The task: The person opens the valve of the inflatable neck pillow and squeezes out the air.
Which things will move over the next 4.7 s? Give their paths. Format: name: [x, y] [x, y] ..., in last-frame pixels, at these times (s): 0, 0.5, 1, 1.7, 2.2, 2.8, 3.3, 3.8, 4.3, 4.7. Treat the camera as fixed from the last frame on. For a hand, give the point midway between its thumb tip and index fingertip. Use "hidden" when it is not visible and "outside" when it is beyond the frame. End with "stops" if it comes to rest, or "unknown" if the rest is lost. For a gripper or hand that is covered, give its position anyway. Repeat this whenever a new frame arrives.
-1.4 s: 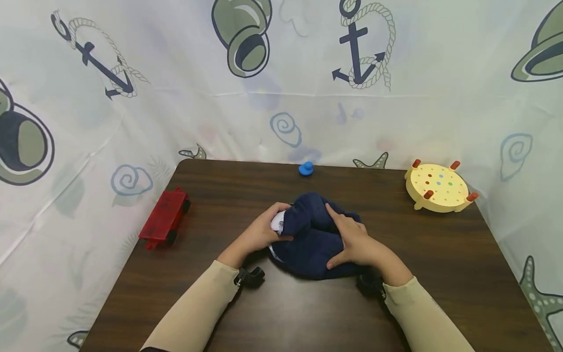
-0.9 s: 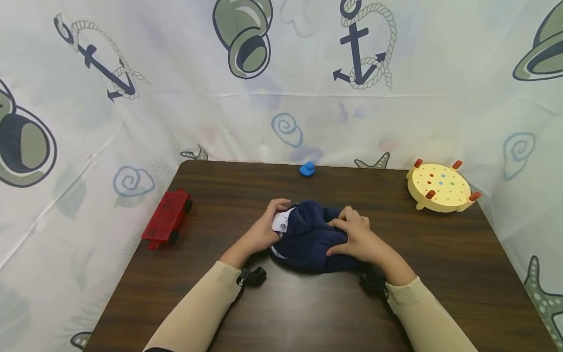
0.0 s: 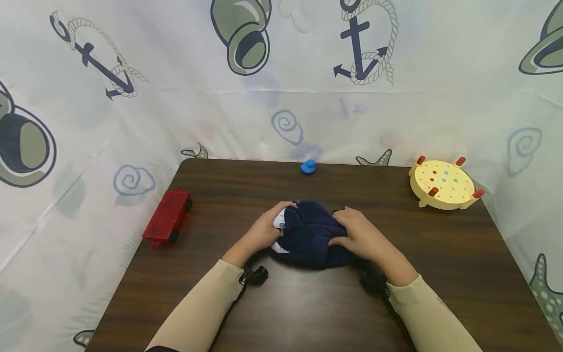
left hand: [278, 219] [280, 219] [278, 225] [279, 219] [280, 221] [291, 229] [290, 234] [291, 225] [291, 227] [290, 237]

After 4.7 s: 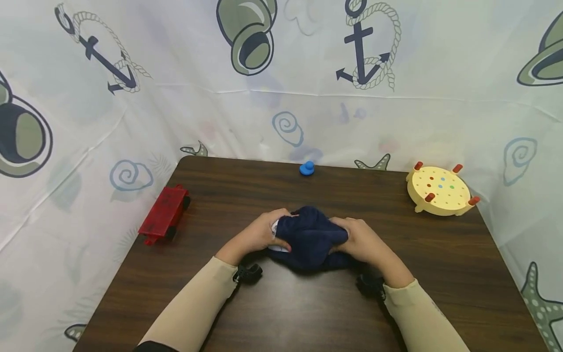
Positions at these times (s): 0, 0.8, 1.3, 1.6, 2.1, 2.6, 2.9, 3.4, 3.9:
navy inflatable neck pillow: [310, 239] [317, 228] [312, 233] [312, 236] [315, 238] [318, 234] [313, 238] [314, 240] hidden
left hand: [287, 237] [283, 223] [288, 227] [288, 232] [287, 230] [282, 224] [291, 230] [290, 232] unknown
right hand: [317, 238] [335, 219] [320, 228] [317, 230] [320, 238] [331, 223] [314, 232] [314, 235] unknown

